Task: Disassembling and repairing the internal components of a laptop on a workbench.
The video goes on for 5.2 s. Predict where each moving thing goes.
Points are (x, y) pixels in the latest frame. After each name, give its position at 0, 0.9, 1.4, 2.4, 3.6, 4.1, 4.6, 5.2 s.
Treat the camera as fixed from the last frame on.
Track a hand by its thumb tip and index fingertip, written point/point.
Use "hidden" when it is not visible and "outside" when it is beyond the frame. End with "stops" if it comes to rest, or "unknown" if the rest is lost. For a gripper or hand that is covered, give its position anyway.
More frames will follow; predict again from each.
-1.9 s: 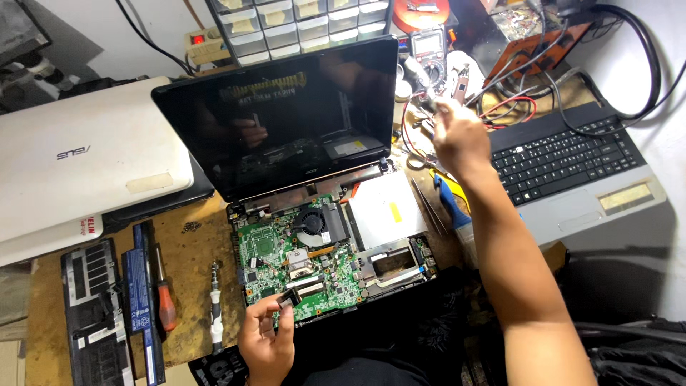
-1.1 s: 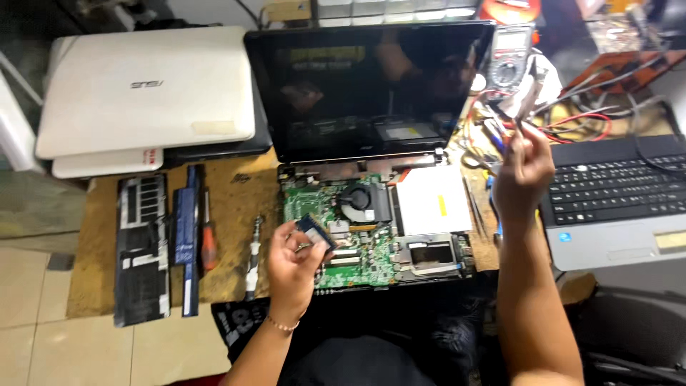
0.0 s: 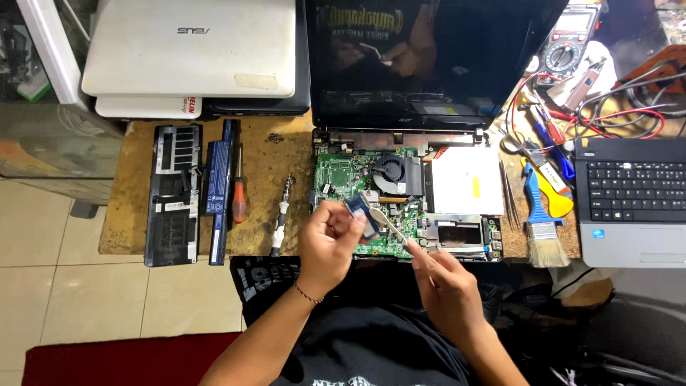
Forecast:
blue RAM module: (361, 214) (373, 227) (348, 212) (364, 229) (360, 231) (364, 235) (361, 233) (354, 221)
left hand: (367, 220)/(359, 224) (374, 232)/(363, 231) (351, 219)/(341, 221) (364, 237)/(353, 234) (361, 235)/(357, 222) (365, 238)/(366, 228) (360, 237)/(357, 225) (353, 229)/(347, 219)
right hand: (418, 262)/(410, 240) (417, 265)/(410, 242) (412, 273)/(406, 250) (403, 269)/(399, 246) (405, 260)/(398, 237) (407, 263)/(397, 243) (414, 266)/(406, 246) (411, 269)/(403, 247)

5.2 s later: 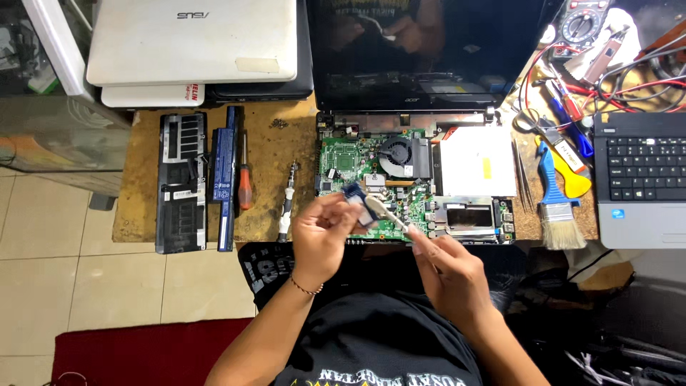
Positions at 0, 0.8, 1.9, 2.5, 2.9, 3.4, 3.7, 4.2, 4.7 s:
blue RAM module: (359, 205) (352, 201) (359, 208) (363, 195) (367, 196) (366, 203) (357, 194) (378, 207) (366, 193)
white toothbrush: (398, 222) (395, 225) (416, 202) (406, 223) (401, 216) (399, 223) (395, 222) (400, 213) (400, 219)
left hand: (358, 213)/(352, 203) (349, 209)/(340, 197) (355, 215)/(354, 204) (361, 206)/(361, 200) (369, 212)/(357, 182) (368, 216)/(357, 186) (365, 213)/(353, 185) (376, 223)/(364, 192) (362, 206)/(361, 173)
right hand: (418, 253)/(410, 230) (414, 250)/(407, 229) (432, 235)/(426, 214) (422, 256)/(420, 234) (416, 247)/(411, 224) (416, 250)/(410, 227) (414, 250)/(408, 227) (419, 246)/(412, 223) (423, 244)/(414, 226)

